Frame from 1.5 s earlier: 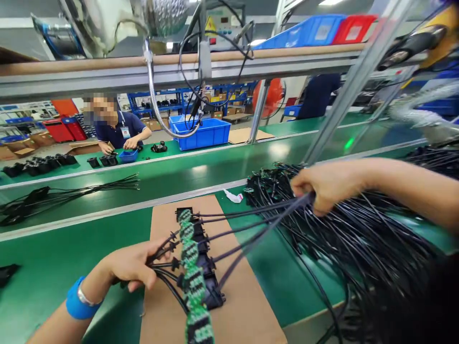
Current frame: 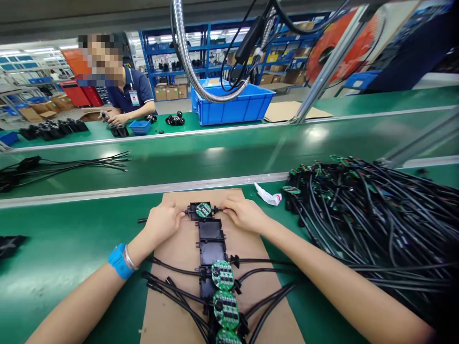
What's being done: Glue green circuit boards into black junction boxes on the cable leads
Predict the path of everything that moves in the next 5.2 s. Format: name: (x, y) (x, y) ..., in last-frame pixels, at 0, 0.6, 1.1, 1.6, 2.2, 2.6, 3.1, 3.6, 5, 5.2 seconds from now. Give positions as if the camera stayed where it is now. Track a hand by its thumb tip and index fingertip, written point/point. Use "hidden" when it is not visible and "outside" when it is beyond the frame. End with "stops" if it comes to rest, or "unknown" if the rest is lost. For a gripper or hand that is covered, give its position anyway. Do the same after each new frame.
round green circuit board with cable leads: (222, 274) (224, 271) (211, 228) stops
round green circuit board with cable leads: (226, 309) (226, 309) (226, 309) (218, 272) (213, 255) (212, 251) stops
round green circuit board with cable leads: (229, 338) (229, 338) (229, 338) (229, 338) (229, 338) (229, 338) outside (217, 287) stops
round green circuit board with cable leads: hidden hidden hidden hidden outside outside outside outside (220, 335) (222, 330)
left hand: (182, 212)/(181, 214) (197, 272)/(197, 273) (190, 241)/(191, 231) (194, 274)/(193, 274) (190, 255)/(188, 260) (191, 271)/(193, 265) outside (179, 295)/(188, 285) (155, 339)/(158, 343) (164, 325)/(167, 321)
right hand: (226, 209)/(222, 211) (227, 276)/(228, 267) (229, 239)/(226, 234) (232, 283)/(226, 267) (239, 256)/(237, 267) (233, 277)/(226, 271) outside (238, 280)/(239, 279) (267, 331)/outside (261, 250)/(264, 253)

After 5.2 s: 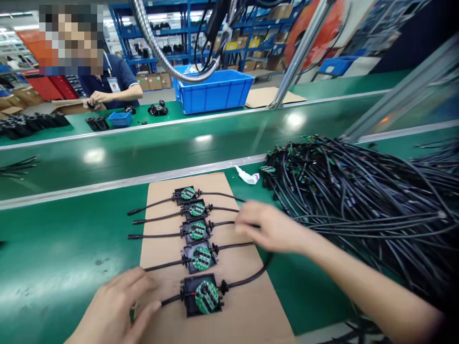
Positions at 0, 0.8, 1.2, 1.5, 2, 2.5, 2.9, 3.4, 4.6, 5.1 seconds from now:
white glue tube: (247, 177) (202, 183) (204, 187) (207, 187) (197, 178) (203, 178) (196, 184) (195, 185) (195, 186) (202, 189)
left hand: (155, 294)/(158, 291) (195, 178)/(195, 174) (195, 185)/(199, 182) (194, 188)/(202, 183) (184, 182)/(190, 187) (185, 205)/(188, 197) (188, 215)/(192, 202) stops
right hand: (239, 221)/(243, 224) (202, 182)/(201, 174) (201, 187)/(193, 176) (200, 191)/(195, 181) (185, 179)/(185, 182) (188, 176)/(193, 181) (179, 184)/(193, 186) (178, 187)/(192, 186) (179, 187)/(193, 186) (183, 188)/(199, 189)

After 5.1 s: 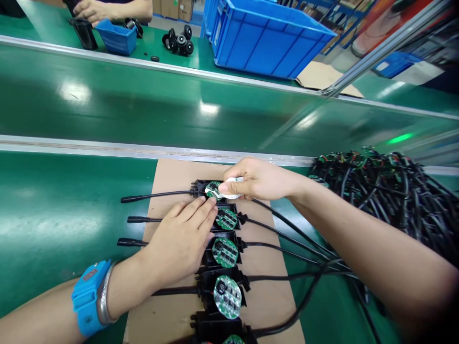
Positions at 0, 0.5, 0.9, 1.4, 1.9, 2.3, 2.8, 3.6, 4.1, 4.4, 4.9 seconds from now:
white glue tube: (231, 188) (234, 180) (246, 184) (235, 211) (248, 216) (253, 214) (245, 207) (238, 253) (234, 252) (244, 254) (259, 258)
left hand: (213, 232)/(218, 209) (212, 232)/(218, 209) (210, 243)/(223, 223) (211, 261)/(229, 241) (208, 262)/(228, 241) (207, 262)/(228, 241) (208, 262)/(228, 242) (225, 256)/(220, 248) (219, 255)/(222, 252) (227, 258)/(232, 254) (241, 262)/(246, 256)
right hand: (218, 191)/(240, 196) (218, 181)/(237, 188) (228, 183)/(245, 193) (218, 212)/(242, 219) (232, 214)/(256, 225) (239, 212)/(260, 224) (229, 205)/(252, 216) (220, 247)/(238, 263) (222, 246)/(234, 262) (230, 246)/(245, 265) (240, 250)/(255, 268)

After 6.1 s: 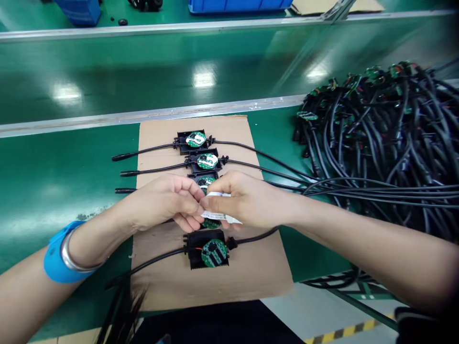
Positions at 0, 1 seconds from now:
white glue tube: (219, 208) (229, 217)
left hand: (204, 215)/(206, 207) (211, 219)/(217, 215)
right hand: (203, 207)/(217, 219) (216, 216)/(224, 227)

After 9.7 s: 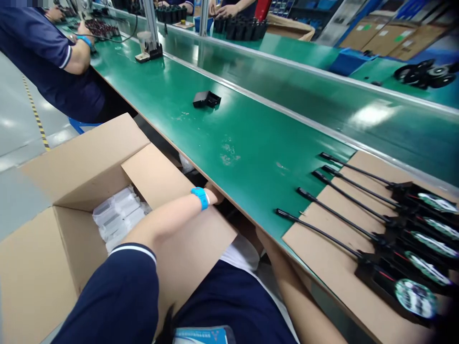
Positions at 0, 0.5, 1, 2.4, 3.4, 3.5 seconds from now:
round green circuit board with cable leads: (416, 298) (416, 298) (416, 298) (392, 283) (379, 279) (382, 278)

